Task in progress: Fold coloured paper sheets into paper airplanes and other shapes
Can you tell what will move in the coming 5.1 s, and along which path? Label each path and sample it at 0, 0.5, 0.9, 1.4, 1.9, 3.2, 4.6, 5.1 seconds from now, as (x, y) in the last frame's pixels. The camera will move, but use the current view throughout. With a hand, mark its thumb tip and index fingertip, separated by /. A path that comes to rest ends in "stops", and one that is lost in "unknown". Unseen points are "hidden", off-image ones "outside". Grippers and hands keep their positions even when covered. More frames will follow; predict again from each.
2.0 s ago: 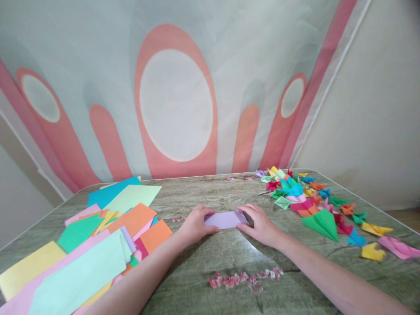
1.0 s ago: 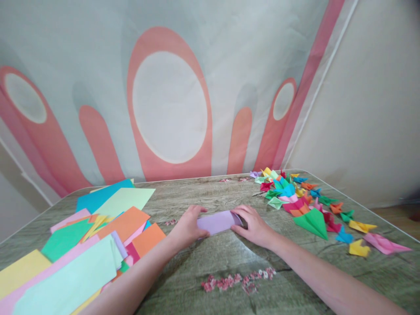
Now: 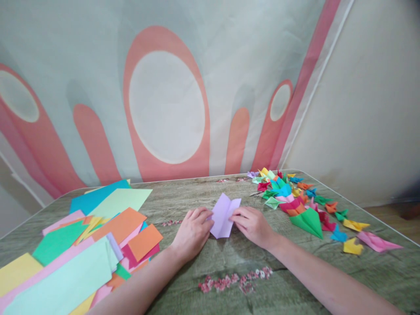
right hand: (235, 221)/(229, 223) (236, 223)/(230, 224) (232, 233)/(226, 235) (227, 236)/(224, 237) (222, 227)/(225, 232) (222, 225)/(228, 226) (222, 225)/(227, 224) (223, 229)/(227, 215)

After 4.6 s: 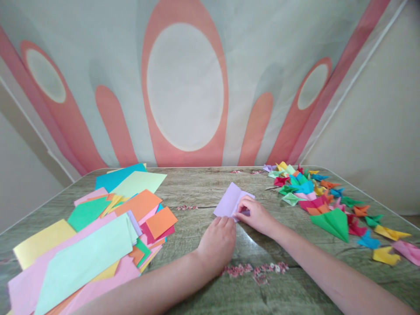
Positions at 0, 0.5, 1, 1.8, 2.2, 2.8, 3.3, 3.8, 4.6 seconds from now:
lavender paper sheet: (233, 200) (233, 201) (234, 202) (234, 201) (235, 201) (234, 199) (222, 203) stops
left hand: (232, 236)/(235, 225) (231, 236)/(236, 224) (231, 236)/(234, 229) (233, 232)/(236, 226) (226, 230)/(227, 228) (221, 215)/(223, 215) (229, 229)/(231, 231) (228, 221)/(230, 223) (226, 212)/(226, 215)
right hand: (235, 214)/(240, 214) (236, 218)/(240, 205) (248, 215)/(251, 192) (241, 222)/(240, 224) (241, 221)/(240, 224) (242, 223)/(234, 219) (239, 217)/(235, 217) (238, 222)/(235, 217) (264, 223)/(234, 219)

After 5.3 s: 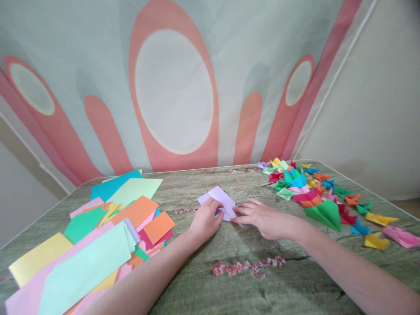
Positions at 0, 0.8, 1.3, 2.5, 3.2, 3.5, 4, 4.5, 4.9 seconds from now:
left hand: (223, 212)/(225, 210) (241, 246)/(229, 217) (241, 246)/(230, 217) (233, 239)/(232, 215) (224, 216)/(229, 217) (223, 215)/(228, 216) (222, 213)/(227, 210) (224, 209)/(227, 208) (224, 209)/(226, 205)
right hand: (258, 225)/(231, 221) (260, 228)/(232, 221) (260, 229)/(232, 222) (245, 220)/(229, 214) (238, 218)/(228, 216) (248, 220)/(228, 218) (250, 225)/(228, 219) stops

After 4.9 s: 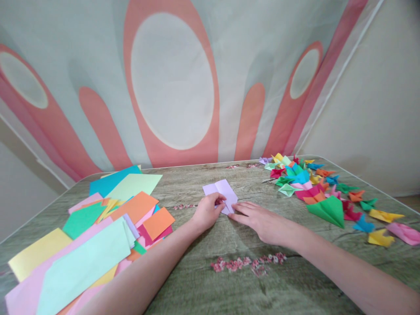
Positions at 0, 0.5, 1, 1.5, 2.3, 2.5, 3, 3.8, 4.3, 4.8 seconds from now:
left hand: (224, 205)/(227, 201) (224, 205)/(228, 200) (226, 207)/(230, 206) (225, 207)/(228, 205) (235, 238)/(230, 214) (227, 232)/(223, 212) (214, 220)/(213, 209) (222, 229)/(229, 213) (221, 233)/(232, 217) (228, 231)/(233, 220)
right hand: (251, 224)/(229, 216) (246, 222)/(228, 216) (248, 227)/(228, 216) (251, 229)/(227, 218) (247, 227)/(226, 217) (246, 227)/(226, 218) (247, 227)/(226, 219) (250, 224)/(229, 215) (248, 223)/(228, 216) (230, 206)/(227, 203)

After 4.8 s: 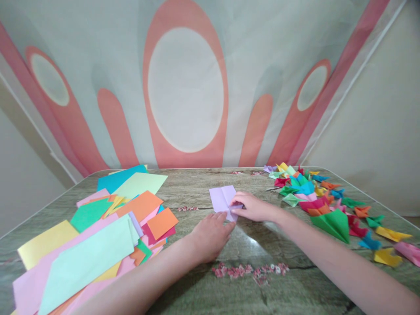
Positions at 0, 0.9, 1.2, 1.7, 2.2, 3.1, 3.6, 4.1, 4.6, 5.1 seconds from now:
left hand: (232, 235)/(236, 225) (231, 238)/(237, 226) (230, 238)/(237, 225) (234, 238)/(239, 222) (236, 240)/(237, 224) (239, 242)/(238, 224) (239, 242)/(237, 225) (242, 245)/(240, 224) (262, 257)/(255, 249) (286, 268)/(287, 268)
right hand: (234, 211)/(231, 208) (234, 209)/(235, 211) (234, 209)/(234, 211) (233, 209)/(235, 210) (234, 209)/(235, 210) (235, 210)/(235, 193) (242, 204)/(249, 186) (240, 208)/(236, 206) (234, 214)/(230, 217) (228, 192)/(225, 194)

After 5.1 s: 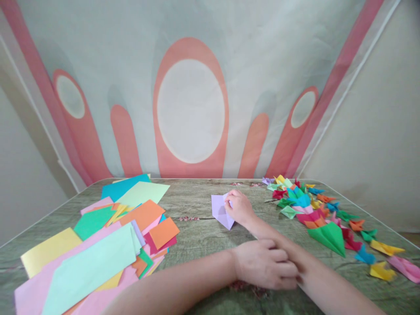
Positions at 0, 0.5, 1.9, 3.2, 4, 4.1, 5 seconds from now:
lavender paper sheet: (222, 210) (222, 209) (231, 210) (226, 209) stops
left hand: (285, 280)/(285, 281) (295, 288)/(305, 293) (229, 221)/(232, 220) (226, 230)/(223, 229) (225, 224)/(224, 224) (225, 223)/(223, 224) (226, 223)/(229, 221)
right hand: (228, 203)/(226, 205) (223, 219)/(231, 193) (239, 223)/(236, 224) (238, 230)/(232, 229) (237, 222)/(237, 225) stops

